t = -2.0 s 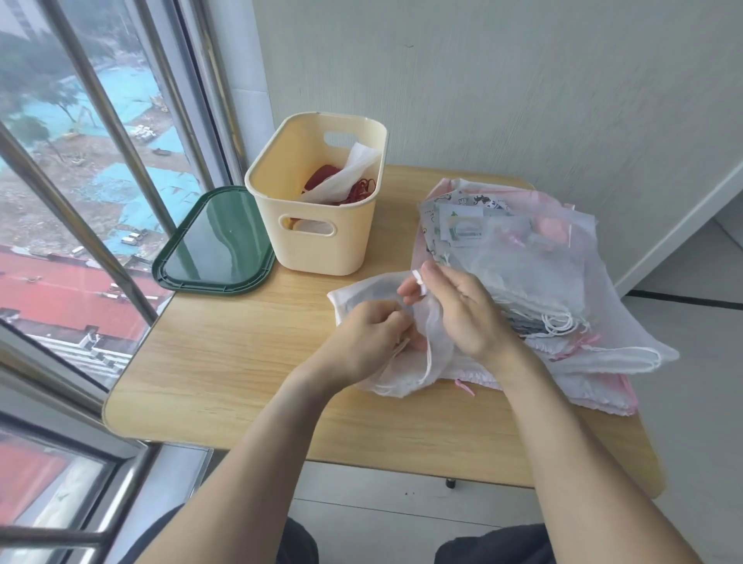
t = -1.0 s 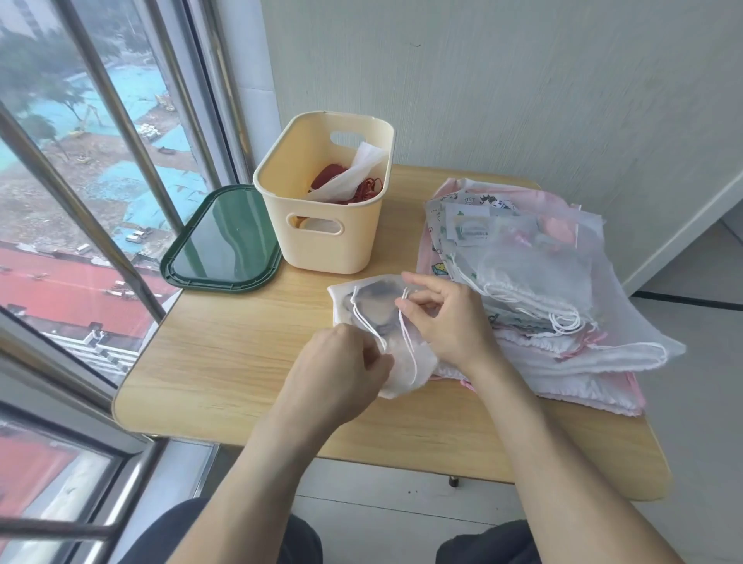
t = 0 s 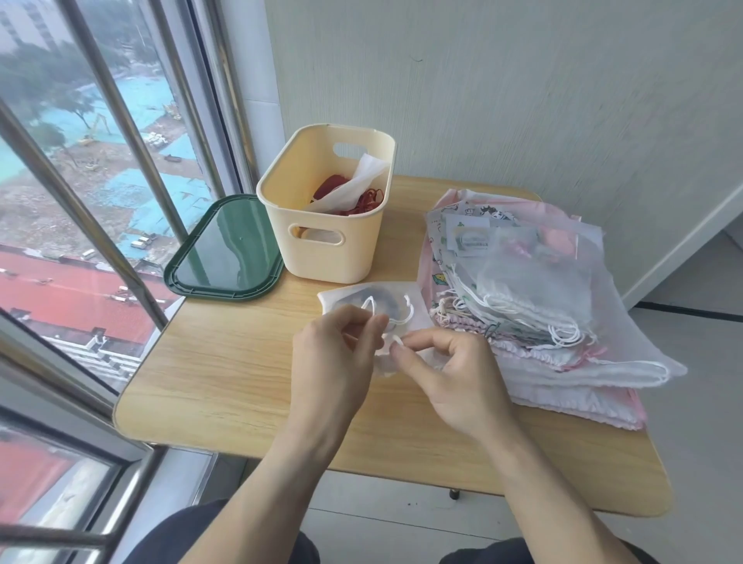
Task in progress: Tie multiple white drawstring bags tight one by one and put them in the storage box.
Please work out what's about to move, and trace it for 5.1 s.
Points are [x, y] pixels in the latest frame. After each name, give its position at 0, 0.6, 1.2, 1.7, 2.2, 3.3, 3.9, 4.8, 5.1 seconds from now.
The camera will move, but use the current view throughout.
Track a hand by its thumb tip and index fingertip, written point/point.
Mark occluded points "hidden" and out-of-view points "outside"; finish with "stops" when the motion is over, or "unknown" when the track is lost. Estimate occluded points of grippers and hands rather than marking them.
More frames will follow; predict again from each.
white drawstring bag with dark contents: [377, 323] [395, 342] [371, 355] [370, 366] [374, 374] [364, 368] [366, 369] [378, 371] [367, 366]
left hand: [382, 315]/[381, 329] [377, 301]/[383, 319] [414, 334]/[426, 330] [423, 346]/[423, 354] [415, 359]/[403, 350] [399, 336]/[398, 361] [398, 329]/[389, 350] [423, 371]/[399, 389] [422, 361]/[392, 377]
right hand: [392, 349]/[392, 357] [424, 328]/[425, 337] [411, 348]/[396, 352] [418, 325]/[406, 358] [412, 328]/[398, 348] [397, 350]/[404, 345] [445, 329]/[441, 351] [464, 305]/[455, 336] [455, 308]/[451, 333]

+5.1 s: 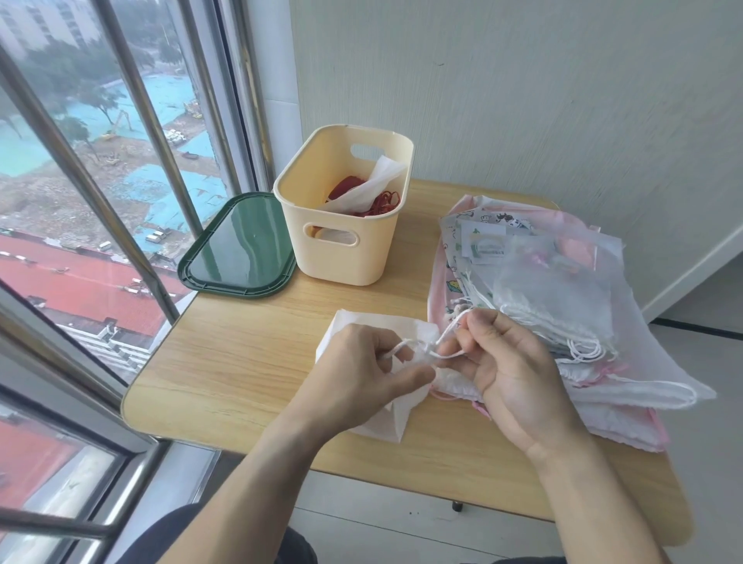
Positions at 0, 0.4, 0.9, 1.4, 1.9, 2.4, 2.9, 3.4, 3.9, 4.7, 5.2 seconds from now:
white drawstring bag with dark contents: [377, 370] [371, 356] [369, 345] [359, 341] [353, 348] [348, 342] [347, 346] [356, 354] [358, 361] [357, 364] [358, 369]
left hand: [434, 368]/[402, 383] [420, 367]/[401, 386] [392, 327]/[390, 350] [406, 345]/[397, 372] [402, 316]/[399, 361] [411, 308]/[417, 347] [434, 338]/[433, 360] [451, 378]/[444, 411] [442, 353]/[435, 398] [428, 365]/[427, 368] [426, 340]/[420, 362]
right hand: [470, 315]/[465, 341] [463, 313]/[462, 334] [469, 331]/[472, 353] [446, 354]/[462, 329] [412, 373]/[414, 355] [413, 359]/[431, 361] [451, 357]/[460, 366] [441, 354]/[451, 371] [436, 389]/[445, 381] [434, 365]/[445, 370] [434, 340]/[444, 342]

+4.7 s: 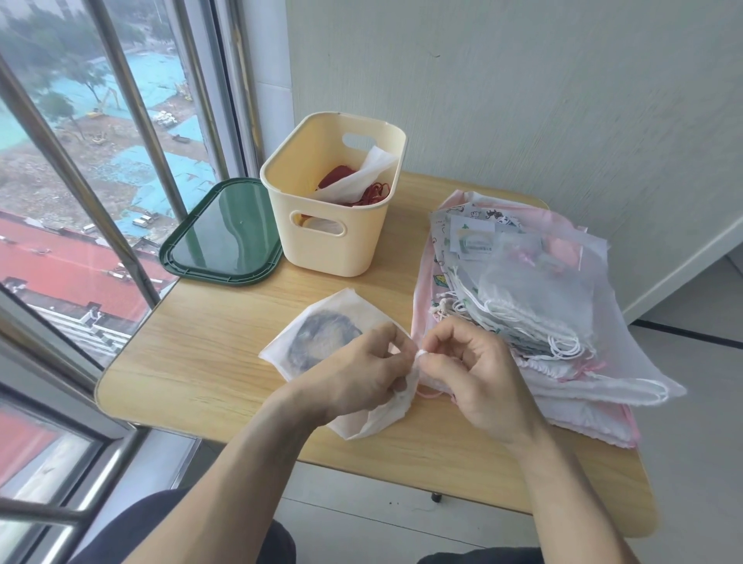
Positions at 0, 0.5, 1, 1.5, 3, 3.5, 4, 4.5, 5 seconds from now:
white drawstring bag with dark contents: [339, 355] [340, 360] [334, 356] [333, 354] [328, 346] [328, 346] [326, 348] [326, 349] [331, 341]
left hand: [410, 358]/[410, 361] [410, 333]/[402, 354] [409, 337]/[397, 351] [405, 325]/[396, 334] [376, 316]/[370, 331] [382, 315]/[374, 332] [369, 312]/[363, 328] [363, 312]/[356, 328] [441, 374]/[395, 318]
right hand: [416, 358]/[427, 363] [417, 333]/[427, 335] [408, 368]/[418, 373] [403, 351]/[419, 364] [411, 371]/[422, 383] [406, 360]/[409, 372] [394, 381]/[426, 417] [404, 404]/[444, 423] [421, 340]/[417, 363]

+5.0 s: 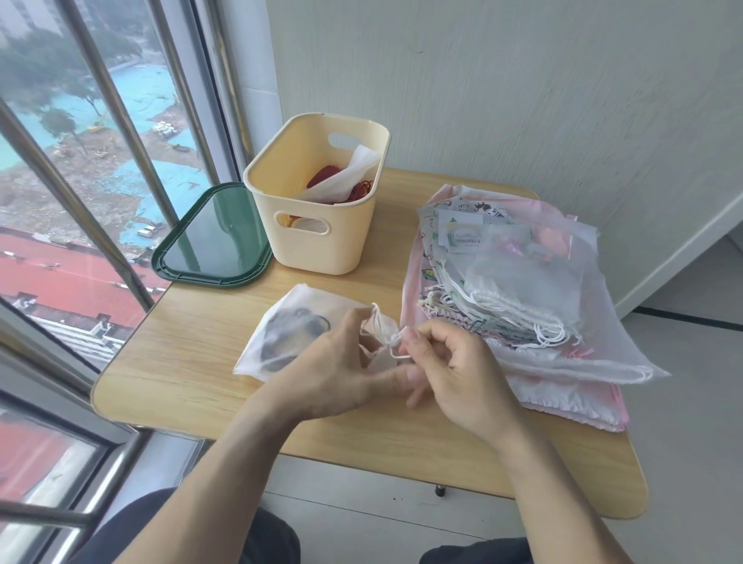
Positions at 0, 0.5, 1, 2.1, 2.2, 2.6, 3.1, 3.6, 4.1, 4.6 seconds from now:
white drawstring bag with dark contents: [316, 337] [344, 343] [331, 341] [350, 150] [354, 169] [348, 187] [346, 189] [348, 182] stops
white drawstring bag with pink contents: [527, 277] [527, 277] [527, 277] [527, 277] [527, 277] [527, 277] [527, 277] [527, 277] [527, 277] [437, 269]
left hand: [422, 365]/[381, 313] [352, 322]/[360, 311] [324, 325]/[303, 311] [324, 127]/[342, 108] [329, 148]/[340, 135] [352, 181]/[355, 173] [362, 168]/[351, 164] [520, 258]/[511, 260] [510, 280]/[507, 275] [421, 285]/[414, 270]
right hand: [403, 332]/[402, 355] [359, 354]/[388, 295] [346, 358]/[359, 315] [443, 297]/[454, 285] [445, 298]/[457, 284] [435, 304]/[440, 297] [436, 303]/[441, 297] [568, 306]/[571, 293] [559, 315]/[557, 301] [480, 326]/[463, 300]

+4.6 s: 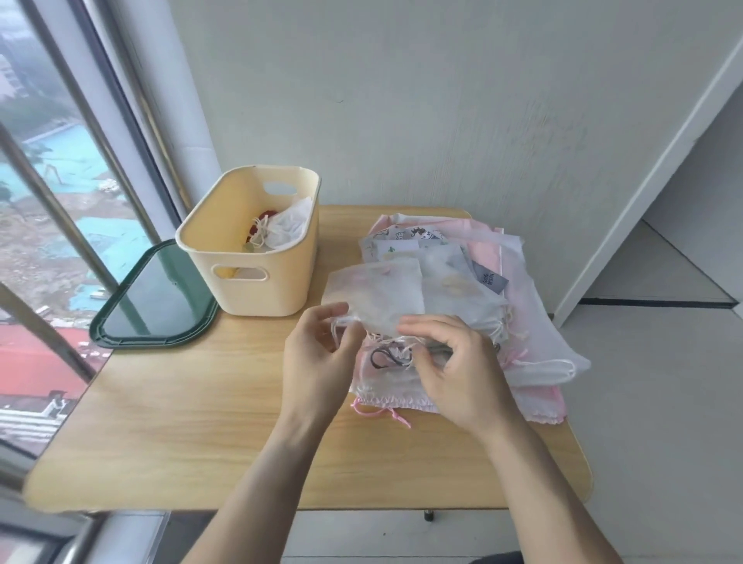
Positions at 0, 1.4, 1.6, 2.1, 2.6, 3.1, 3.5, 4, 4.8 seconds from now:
white drawstring bag with pink contents: [375, 298] [345, 307] [340, 314] [330, 325] [325, 326] [333, 352] [329, 356] [329, 354] [318, 378]
left hand: [357, 316]/[350, 304] [308, 340]/[284, 348] [295, 346]/[265, 386] [249, 322]/[233, 344] [254, 325]/[246, 349] [311, 315]/[275, 354] [331, 346]/[285, 368] [368, 385]/[340, 374] [312, 349]/[271, 371]
right hand: [419, 346]/[399, 324] [402, 344]/[393, 335] [397, 357]/[399, 369] [402, 357]/[429, 393] [414, 308]/[411, 362] [380, 334]/[371, 352] [377, 346]/[367, 362] [365, 350]/[352, 366] [337, 365]/[339, 382]

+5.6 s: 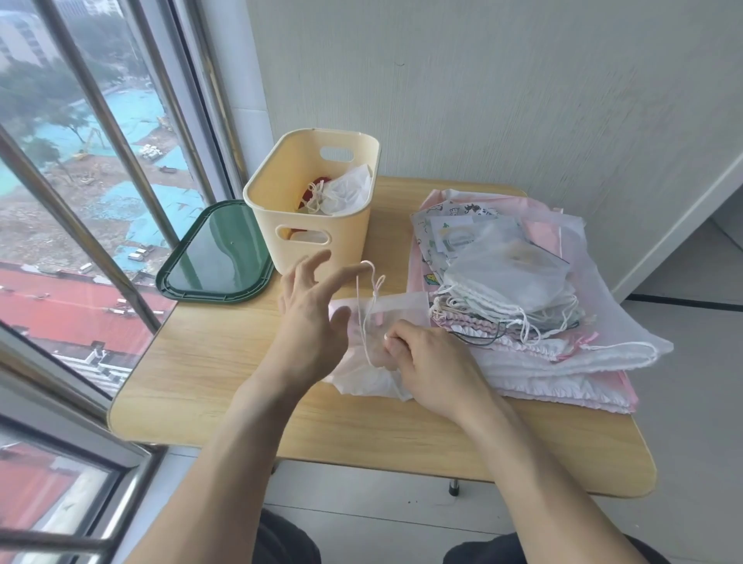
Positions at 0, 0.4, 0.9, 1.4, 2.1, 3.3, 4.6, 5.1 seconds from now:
white drawstring bag with pink contents: [376, 343] [370, 340] [376, 349] [366, 342] [357, 347] [356, 353] [353, 334] [357, 330]
left hand: [345, 312]/[368, 267] [391, 345]/[345, 377] [384, 358]/[366, 372] [382, 352]/[358, 366] [391, 318]/[398, 312] [294, 262]/[275, 248] [391, 353]/[386, 339] [385, 341]/[392, 336]
right hand: [390, 335]/[392, 350] [392, 334]/[393, 351] [383, 310]/[382, 258] [393, 331]/[397, 325] [387, 341]/[380, 352] [392, 315]/[384, 344] [388, 314]/[385, 347] [382, 327]/[380, 321]

